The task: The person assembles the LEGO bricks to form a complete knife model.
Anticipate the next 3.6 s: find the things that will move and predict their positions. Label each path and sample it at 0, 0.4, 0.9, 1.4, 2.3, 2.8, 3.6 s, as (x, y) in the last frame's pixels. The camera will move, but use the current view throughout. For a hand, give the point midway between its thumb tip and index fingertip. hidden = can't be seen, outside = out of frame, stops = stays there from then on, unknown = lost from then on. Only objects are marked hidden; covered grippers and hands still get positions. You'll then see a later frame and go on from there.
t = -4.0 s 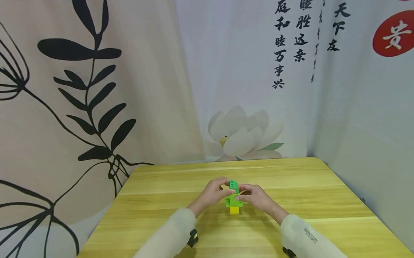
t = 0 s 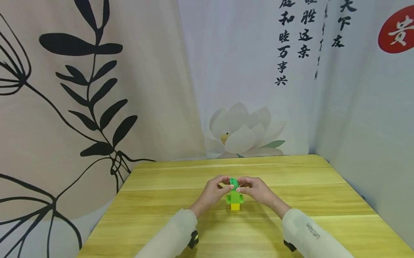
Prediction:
left hand: (230, 183) (228, 185) (222, 194) (225, 194) stops

